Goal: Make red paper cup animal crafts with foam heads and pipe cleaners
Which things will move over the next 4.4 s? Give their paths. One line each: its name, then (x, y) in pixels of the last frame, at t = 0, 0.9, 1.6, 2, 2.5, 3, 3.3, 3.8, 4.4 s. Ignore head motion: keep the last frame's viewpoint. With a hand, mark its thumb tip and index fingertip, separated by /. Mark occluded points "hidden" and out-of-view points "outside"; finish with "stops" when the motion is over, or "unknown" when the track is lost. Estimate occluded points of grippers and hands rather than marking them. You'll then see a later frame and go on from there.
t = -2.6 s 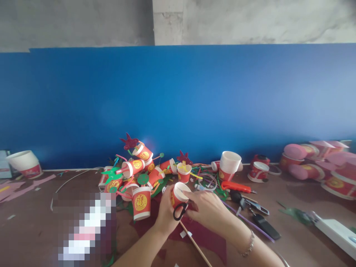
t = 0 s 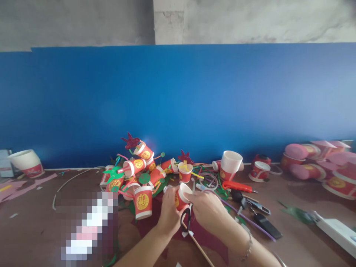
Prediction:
red paper cup with gold emblem: (182, 197) (181, 195) (182, 196) (170, 189) (170, 188) (176, 189) (187, 200) (187, 200) (189, 203)
black-handled scissors: (189, 209) (190, 204) (191, 203) (198, 202) (190, 206) (196, 218) stops
thin wooden stick: (196, 243) (196, 243) (196, 243) (196, 243) (196, 243) (194, 197) (208, 172) (203, 173) (201, 176)
left hand: (184, 204)/(183, 188) (184, 206)/(179, 186) (185, 202)/(181, 187) (176, 191)/(165, 181) (175, 189)/(165, 182) (181, 194)/(173, 180) (191, 208)/(186, 187) (192, 209)/(186, 187) (195, 215)/(189, 190)
right hand: (199, 206)/(186, 203) (198, 203)/(184, 195) (200, 204)/(187, 202) (210, 202)/(194, 198) (195, 236)/(186, 228) (201, 198)/(193, 201) (199, 193)/(191, 191) (197, 192)/(189, 194) (201, 195)/(194, 203)

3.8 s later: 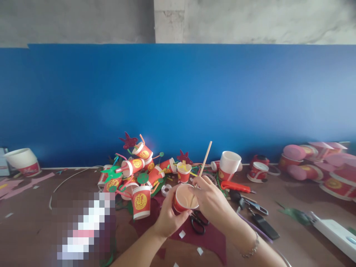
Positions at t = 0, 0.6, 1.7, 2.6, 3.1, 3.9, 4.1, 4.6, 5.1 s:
red paper cup with gold emblem: (185, 200) (187, 203) (175, 192) (169, 189) (171, 191) (163, 189) (171, 192) (176, 194) (176, 195)
thin wooden stick: (201, 173) (199, 176) (172, 184) (186, 199) (195, 201) (225, 191) (219, 169) (214, 201) (205, 212)
left hand: (190, 209)/(184, 187) (193, 215)/(187, 190) (183, 200)/(173, 184) (178, 193)/(167, 182) (177, 194)/(167, 183) (171, 187)/(163, 179) (178, 193)/(172, 182) (185, 199)/(180, 186) (186, 200)/(181, 187)
right hand: (195, 192)/(188, 194) (199, 195)/(192, 203) (188, 197)/(192, 202) (190, 198)/(187, 205) (197, 197)/(197, 211) (217, 188)/(225, 201) (217, 170)/(214, 175) (195, 192)/(189, 195) (191, 197)/(183, 201)

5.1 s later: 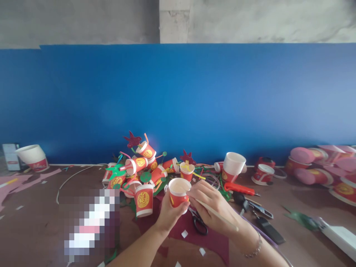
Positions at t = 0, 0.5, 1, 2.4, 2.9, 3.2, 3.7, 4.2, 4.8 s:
red paper cup with gold emblem: (179, 194) (181, 196) (185, 205) (178, 197) (175, 198) (178, 197) (178, 197) (178, 197) (184, 206)
thin wooden stick: (211, 211) (211, 206) (197, 206) (196, 182) (211, 176) (220, 171) (221, 172) (224, 173) (203, 196)
left hand: (189, 200)/(184, 187) (192, 204)/(185, 189) (196, 212)/(190, 193) (192, 206)/(182, 190) (180, 193)/(176, 187) (175, 189)/(184, 191) (174, 190)/(185, 195) (174, 188)/(185, 195) (179, 193)/(192, 208)
right hand: (194, 197)/(187, 200) (195, 196)/(189, 203) (190, 197)/(185, 204) (197, 176)/(197, 183) (215, 167)/(216, 174) (220, 165)/(220, 172) (220, 166)/(218, 173) (223, 166)/(218, 176) (199, 202)/(200, 205)

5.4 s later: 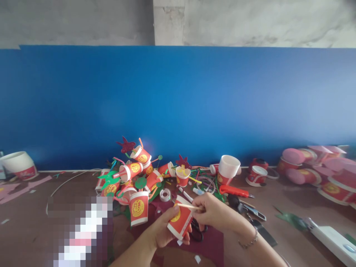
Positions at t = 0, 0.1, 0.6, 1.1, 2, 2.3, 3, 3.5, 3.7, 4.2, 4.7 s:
red paper cup with gold emblem: (181, 218) (181, 218) (180, 217) (179, 213) (178, 215) (178, 215) (177, 212) stops
left hand: (178, 204)/(190, 223) (177, 203)/(189, 222) (176, 202)/(188, 222) (175, 201)/(187, 216) (174, 201)/(186, 218) (174, 201)/(186, 218) (173, 198)/(185, 213) stops
right hand: (197, 216)/(199, 222) (198, 216)/(198, 221) (195, 216)/(194, 218) (195, 214)/(189, 215) (191, 214)/(189, 219) (190, 213)/(188, 218) (187, 215)/(185, 208) (187, 208)/(184, 207) (188, 210)/(183, 208) (187, 210)/(181, 208) (183, 205)/(183, 211)

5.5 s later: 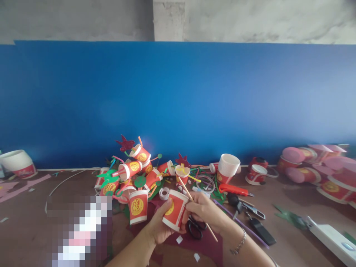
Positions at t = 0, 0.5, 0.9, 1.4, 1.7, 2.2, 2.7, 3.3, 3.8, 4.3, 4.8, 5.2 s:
red paper cup with gold emblem: (175, 210) (175, 210) (175, 210) (178, 202) (177, 199) (177, 201) (175, 200) (182, 207) (188, 219) (189, 224) (189, 224) (191, 227)
thin wooden stick: (198, 209) (197, 210) (197, 211) (209, 196) (193, 205) (193, 211) (192, 208) (213, 185) (205, 192) (201, 196) (202, 197) (199, 199)
left hand: (171, 197)/(183, 212) (171, 197)/(183, 212) (171, 197)/(184, 212) (186, 211)/(177, 190) (184, 209)/(174, 190) (184, 209)/(172, 190) (183, 210)/(173, 191) (186, 213)/(179, 193) (188, 221)/(185, 201) (189, 223)/(188, 205) (188, 223)/(188, 204) (192, 227)/(191, 207)
right hand: (187, 210)/(180, 208) (185, 207)/(181, 207) (185, 207)/(182, 205) (193, 185)/(196, 193) (183, 208)/(178, 200) (180, 209)/(178, 208) (184, 209)/(179, 205) (217, 171)/(212, 184) (206, 176)/(205, 192) (200, 179)/(201, 195) (201, 180)/(202, 195) (199, 184)/(199, 199)

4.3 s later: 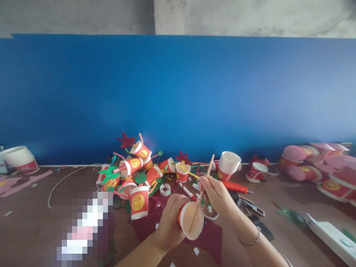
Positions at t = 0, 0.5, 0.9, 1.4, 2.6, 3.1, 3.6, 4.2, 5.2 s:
red paper cup with gold emblem: (190, 220) (190, 219) (191, 222) (184, 206) (173, 193) (168, 189) (168, 190) (165, 189) (165, 188)
black-handled scissors: (193, 222) (193, 222) (193, 222) (193, 222) (193, 222) (193, 222) (185, 213) (186, 199) (186, 217)
thin wooden stick: (202, 193) (203, 193) (200, 196) (191, 205) (219, 214) (230, 215) stops
left hand: (189, 219)/(188, 201) (189, 219)/(188, 201) (192, 223)/(191, 204) (188, 214)/(181, 191) (175, 196)/(176, 189) (166, 185)/(171, 187) (166, 185)/(174, 191) (163, 184)/(169, 189) (162, 185)/(169, 187)
right hand: (200, 176)/(201, 192) (202, 177)/(202, 192) (199, 181)/(200, 196) (186, 194)/(192, 208) (202, 192)/(206, 201) (199, 212)/(191, 207) (195, 220)/(188, 207) (195, 207)/(191, 202) (193, 230)/(197, 224)

